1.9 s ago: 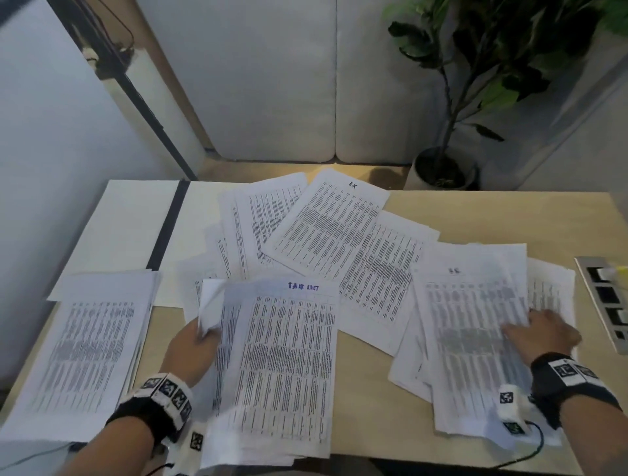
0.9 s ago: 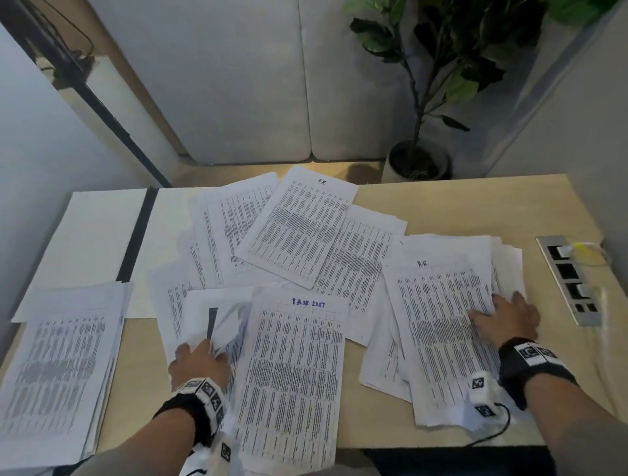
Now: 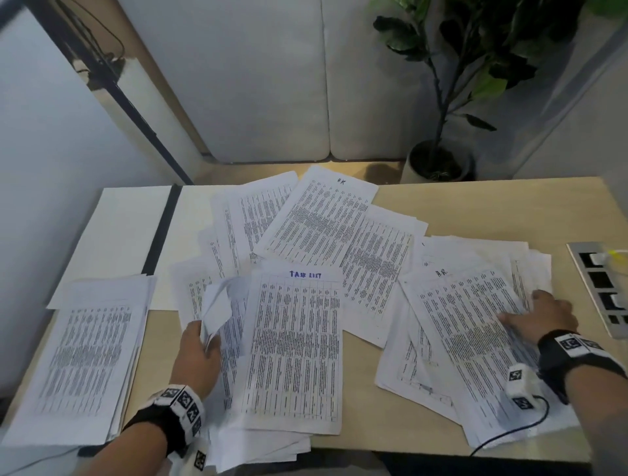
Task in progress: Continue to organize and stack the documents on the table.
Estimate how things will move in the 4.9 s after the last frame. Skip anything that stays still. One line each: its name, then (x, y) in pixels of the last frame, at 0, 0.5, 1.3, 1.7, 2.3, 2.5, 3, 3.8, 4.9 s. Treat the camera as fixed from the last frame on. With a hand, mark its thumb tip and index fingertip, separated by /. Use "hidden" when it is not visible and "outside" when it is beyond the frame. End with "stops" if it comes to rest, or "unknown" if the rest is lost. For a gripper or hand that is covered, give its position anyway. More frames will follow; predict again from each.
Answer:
stack of printed documents: (283, 355) (290, 355) (275, 357) (252, 358) (297, 374) (290, 375) (275, 379) (287, 364) (277, 370)
sheaf of printed sheets marked HR: (471, 339) (474, 340) (457, 349) (429, 341) hidden hidden hidden hidden hidden
left hand: (216, 336)/(209, 328) (227, 346)/(219, 339) (217, 345)/(213, 344) (187, 327)/(180, 312) (237, 335)/(229, 339) (249, 337)/(232, 337) (241, 348)/(238, 336) (258, 314)/(247, 296) (193, 294)/(206, 307)
right hand: (498, 318)/(537, 301) (502, 314)/(527, 302) (484, 326)/(506, 316) (447, 309)/(459, 293) (336, 342)/(372, 309) (326, 344)/(356, 317) (300, 346)/(324, 324) (292, 323)/(302, 311) (321, 326)/(318, 323)

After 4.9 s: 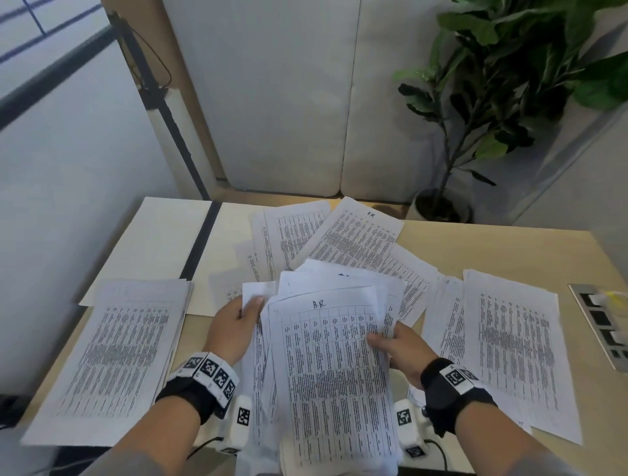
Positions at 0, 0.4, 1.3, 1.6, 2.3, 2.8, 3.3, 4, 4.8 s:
stack of printed documents: (329, 373) (330, 375) (337, 377) (340, 377) (341, 291) (343, 283) (342, 284) (341, 281) (337, 280)
left hand: (259, 294)/(266, 308) (259, 297)/(259, 297) (306, 346)/(289, 344) (318, 351)/(304, 329) (299, 307)/(296, 279) (312, 294)/(301, 265) (304, 284)/(291, 259) (303, 234)/(289, 212) (264, 207)/(284, 221)
right hand: (367, 337)/(362, 333) (370, 340)/(361, 336) (369, 338)/(385, 333) (362, 355)/(381, 335) (378, 299)/(378, 276) (379, 302)/(377, 265) (384, 294)/(384, 266) (390, 300)/(375, 268) (374, 280)/(375, 261)

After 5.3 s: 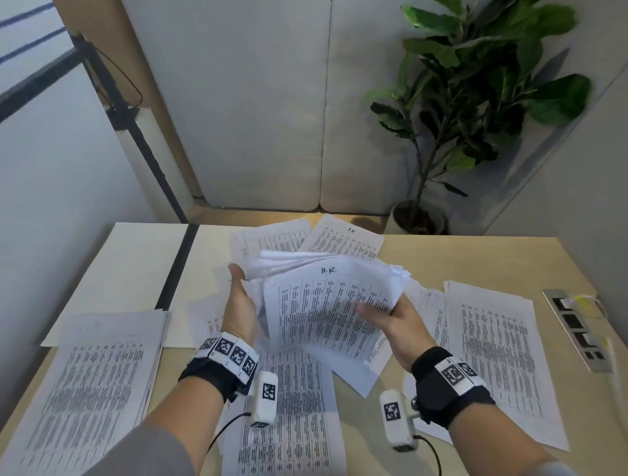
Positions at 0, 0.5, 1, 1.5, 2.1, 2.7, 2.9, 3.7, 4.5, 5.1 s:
stack of printed documents: (329, 304) (333, 297) (327, 287) (327, 282) (323, 282) (344, 325) (350, 338) (355, 368) (349, 314) (336, 293)
left hand: (238, 256)/(272, 267) (292, 297)/(285, 279) (278, 295)/(266, 277) (291, 294)/(277, 273) (283, 294)/(272, 280) (285, 309)/(282, 331) (280, 313)/(276, 336) (305, 334)/(312, 330) (298, 315)/(292, 295) (304, 295)/(289, 278)
right hand: (358, 307)/(361, 280) (367, 299)/(364, 281) (361, 299)/(364, 272) (364, 303)/(366, 270) (362, 294)/(361, 270) (383, 317)/(379, 298) (396, 321)/(390, 305) (394, 349)/(390, 334) (378, 327)/(386, 295) (379, 312)/(378, 301)

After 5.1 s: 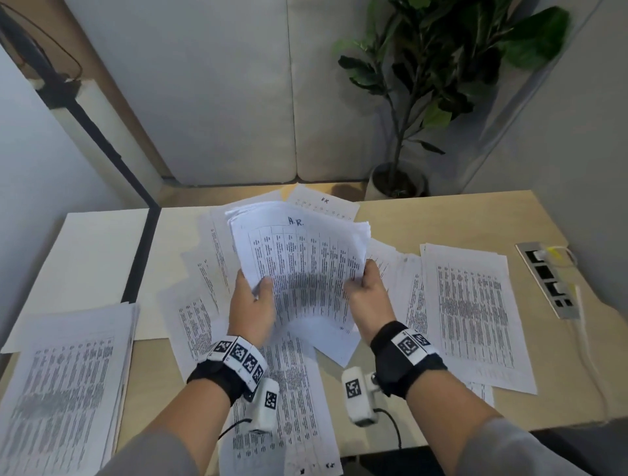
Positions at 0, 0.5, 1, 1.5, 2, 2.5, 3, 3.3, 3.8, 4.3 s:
stack of printed documents: (304, 270) (284, 381) (285, 387) (250, 368) (301, 349) (305, 355) (302, 358) stops
sheaf of printed sheets: (475, 314) (471, 310) (471, 314) (485, 319) (470, 341) (425, 366) (431, 355) (450, 317) hidden hidden
bunch of loose printed sheets: (412, 299) (412, 299) (412, 299) (412, 299) (412, 299) (412, 299) (412, 299) (412, 299) (412, 299) (406, 324)
left hand: (270, 276)/(254, 259) (244, 363)/(240, 354) (242, 369)/(233, 363) (205, 345)/(204, 328) (264, 326)/(259, 315) (264, 341)/(251, 325) (261, 345)/(242, 327) (260, 350)/(248, 331) (253, 323)/(251, 334) (259, 341)/(248, 329)
right hand: (350, 285)/(348, 273) (468, 307)/(494, 300) (468, 320)/(516, 304) (520, 320)/(521, 320) (502, 336)/(501, 328) (459, 343)/(466, 331) (472, 343)/(477, 338) (479, 315)/(480, 297) (333, 329)/(331, 305) (403, 325)/(434, 295)

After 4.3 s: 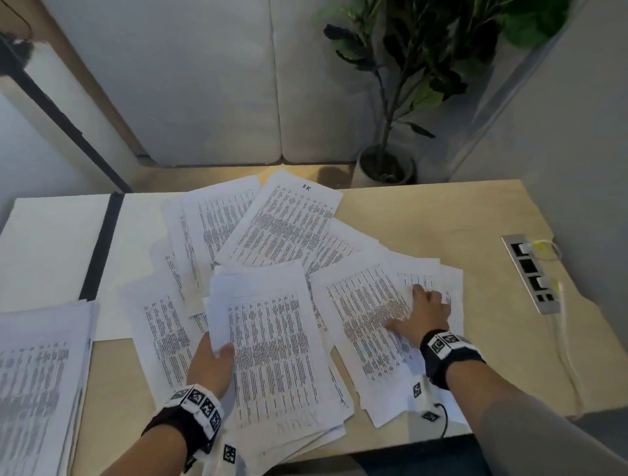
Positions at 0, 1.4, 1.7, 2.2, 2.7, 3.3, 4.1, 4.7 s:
stack of printed documents: (275, 358) (260, 365) (236, 393) (212, 414) (201, 402) (116, 300) (252, 343) (223, 284)
bunch of loose printed sheets: (383, 329) (394, 332) (412, 309) (289, 315) hidden hidden hidden hidden
left hand: (230, 341)/(220, 327) (213, 363)/(206, 354) (184, 394)/(169, 374) (166, 410)/(162, 410) (146, 406)/(168, 408) (33, 357)/(46, 336) (210, 346)/(209, 319) (171, 303)/(133, 275)
right hand: (383, 322)/(416, 290) (418, 326)/(450, 310) (436, 306)/(438, 295) (343, 289)/(334, 274) (228, 370)/(244, 335) (184, 289)/(185, 260) (294, 332)/(294, 296) (276, 288)/(281, 260)

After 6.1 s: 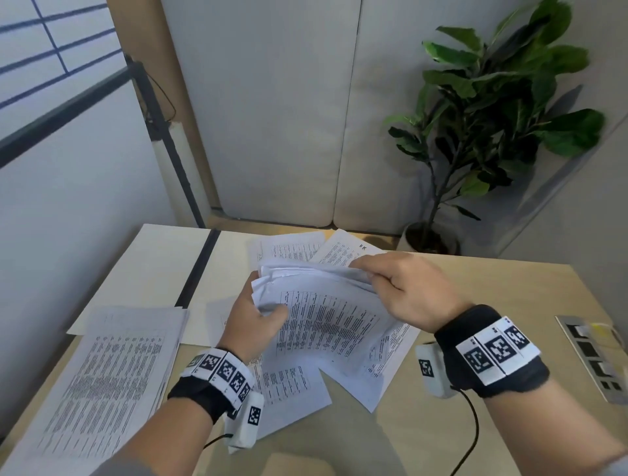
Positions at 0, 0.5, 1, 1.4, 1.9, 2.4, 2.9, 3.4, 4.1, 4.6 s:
stack of printed documents: (326, 316) (328, 308) (325, 299) (318, 291) (326, 297) (324, 300) (325, 299) (324, 301) (322, 296) (322, 291)
left hand: (289, 306)/(280, 273) (286, 311)/(280, 291) (280, 278)/(279, 252) (271, 280)/(264, 256) (274, 284)/(258, 247) (266, 274)/(281, 252) (272, 274)/(289, 239) (266, 272)/(282, 251) (281, 322)/(272, 296) (282, 319)/(275, 302)
right hand: (372, 272)/(353, 270) (391, 282)/(392, 246) (362, 297)/(378, 261) (358, 286)/(358, 269) (376, 287)/(409, 241) (375, 281)/(370, 262) (384, 290)/(358, 253) (371, 282)/(380, 246) (362, 314)/(359, 285) (362, 325)/(354, 296)

